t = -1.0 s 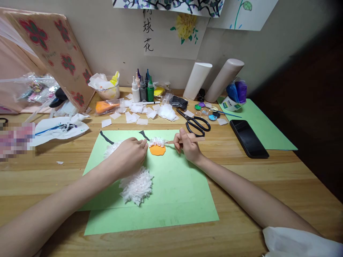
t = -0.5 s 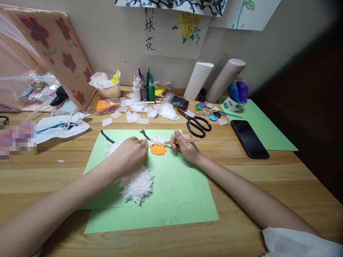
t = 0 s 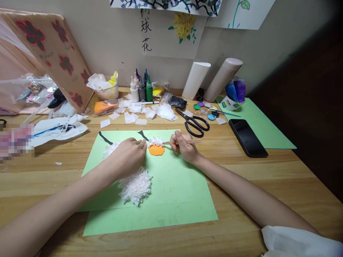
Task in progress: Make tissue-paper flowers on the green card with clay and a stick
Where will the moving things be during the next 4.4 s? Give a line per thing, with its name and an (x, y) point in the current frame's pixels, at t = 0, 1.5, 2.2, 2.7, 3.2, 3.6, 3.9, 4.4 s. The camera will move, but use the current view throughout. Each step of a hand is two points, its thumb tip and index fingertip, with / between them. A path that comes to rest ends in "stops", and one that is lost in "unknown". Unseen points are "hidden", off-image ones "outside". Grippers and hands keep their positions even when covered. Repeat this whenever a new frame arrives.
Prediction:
wooden craft stick: (182, 142) (185, 141) (185, 141) (185, 141) (181, 149) (189, 151) (181, 154) (182, 155)
white tissue square: (141, 122) (141, 122) (141, 122) (137, 130) (159, 149) (160, 145) (158, 147) (157, 147)
left hand: (143, 153)/(146, 152) (142, 141)/(144, 140) (137, 138)/(139, 129) (140, 135)/(145, 132) (155, 159)/(161, 156) (156, 159)/(160, 151) (156, 160)/(160, 151) (157, 159)/(163, 152)
right hand: (176, 131)/(176, 151) (178, 130)/(179, 149) (180, 129)/(179, 149) (180, 130)/(178, 149) (172, 140)/(174, 156) (183, 142)/(181, 156) (172, 149)/(175, 161) (173, 149)/(175, 160)

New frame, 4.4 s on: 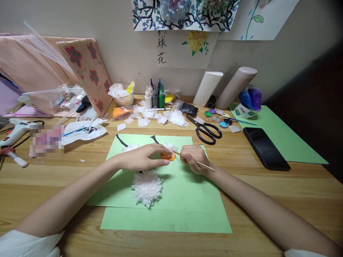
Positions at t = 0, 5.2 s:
wooden craft stick: (194, 161) (188, 152)
right hand: (186, 154)/(187, 165) (180, 142)/(184, 158)

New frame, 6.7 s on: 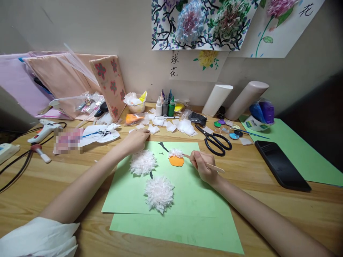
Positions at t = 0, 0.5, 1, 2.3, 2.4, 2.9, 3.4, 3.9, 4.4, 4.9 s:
wooden craft stick: (203, 163) (202, 162) (205, 166) (194, 174) (193, 173) (191, 169) (196, 168) (191, 166) (193, 164) (192, 163)
white tissue square: (147, 131) (150, 132) (145, 124) (172, 159) (172, 158) (172, 155) (172, 155) (173, 154) (173, 153) hidden
left hand: (142, 139)/(151, 137) (150, 128)/(148, 129) (142, 127)/(144, 127) (170, 154)/(171, 154) (170, 154)/(170, 154) (167, 150)/(163, 152) (162, 152)/(164, 154) stops
right hand: (196, 152)/(196, 167) (195, 152)/(196, 168) (197, 155)/(198, 170) (180, 167)/(183, 173) (180, 166)/(181, 172) (179, 163)/(181, 170) (185, 160)/(189, 172) (180, 159)/(185, 169) (183, 156)/(187, 168) (182, 155)/(185, 167)

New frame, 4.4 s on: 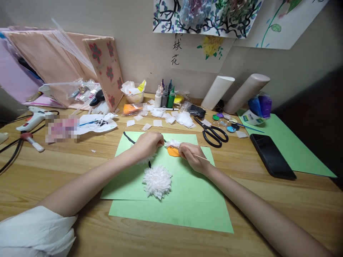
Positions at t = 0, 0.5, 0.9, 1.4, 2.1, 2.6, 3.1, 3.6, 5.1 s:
wooden craft stick: (191, 154) (190, 153) (189, 154) (190, 149) (193, 154) (207, 147) (197, 152) (194, 148) (196, 151)
white tissue square: (146, 127) (146, 127) (146, 127) (146, 127) (146, 127) (174, 151) (175, 146) (175, 145) hidden
left hand: (159, 143)/(162, 145) (159, 143)/(162, 145) (159, 142)/(162, 146) (158, 142)/(162, 145) (147, 129)/(145, 126) (176, 152)/(172, 152) (172, 145)/(172, 146) (153, 136)/(153, 137) (154, 137)/(153, 138)
right hand: (182, 146)/(185, 158) (181, 145)/(183, 157) (179, 147)/(182, 157) (180, 141)/(183, 154) (186, 144)/(187, 158) (205, 135)/(197, 150) (188, 143)/(188, 158) (186, 138)/(187, 153) (188, 139)/(187, 156)

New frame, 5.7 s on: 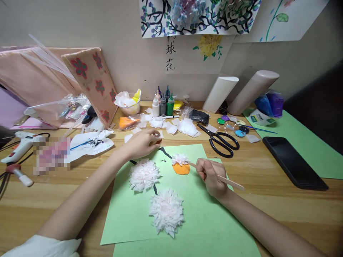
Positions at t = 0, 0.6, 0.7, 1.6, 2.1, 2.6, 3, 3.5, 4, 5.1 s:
wooden craft stick: (216, 176) (204, 172) (205, 171) (203, 175) (204, 174) (203, 172) (203, 173) (207, 176) (209, 176) (224, 180)
white tissue square: (159, 134) (172, 166) (176, 171) (178, 165) (178, 165) (180, 163) (180, 163) (180, 161) hidden hidden
white tissue square: hidden hidden hidden hidden hidden hidden hidden hidden (154, 124) (187, 169)
left hand: (160, 144)/(163, 143) (173, 166)/(177, 168) (175, 169)/(180, 169) (178, 167)/(181, 165) (164, 158)/(164, 155) (165, 159)/(164, 156) (165, 159)/(164, 156) (163, 158)/(163, 158) (153, 131)/(153, 131) (183, 175)/(193, 174)
right hand: (205, 161)/(205, 179) (190, 163)/(191, 174) (192, 160)/(191, 171) (191, 164)/(191, 175) (192, 162)/(192, 174) (190, 160)/(191, 172) (190, 162)/(191, 173) (194, 162)/(195, 175) (196, 163)/(196, 178) (218, 164)/(211, 182)

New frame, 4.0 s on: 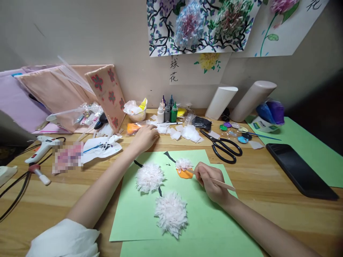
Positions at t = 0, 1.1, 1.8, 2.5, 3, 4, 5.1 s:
wooden craft stick: (211, 180) (225, 183) (213, 176) (209, 171) (210, 172) (219, 178) (219, 194)
white tissue square: (159, 130) (190, 172) (188, 168) (187, 165) (187, 166) hidden hidden
white tissue square: hidden hidden hidden hidden hidden (165, 142) (187, 171)
left hand: (158, 136)/(159, 136) (187, 178)/(196, 177) (185, 174)/(195, 173) (173, 162)/(169, 162) (173, 162)/(168, 162) (165, 142)/(162, 144) (183, 164)/(184, 166)
right hand: (199, 167)/(200, 181) (219, 168)/(213, 186) (205, 163)/(202, 178) (199, 160)/(199, 175) (201, 160)/(199, 175) (211, 164)/(207, 181) (211, 184)/(207, 194)

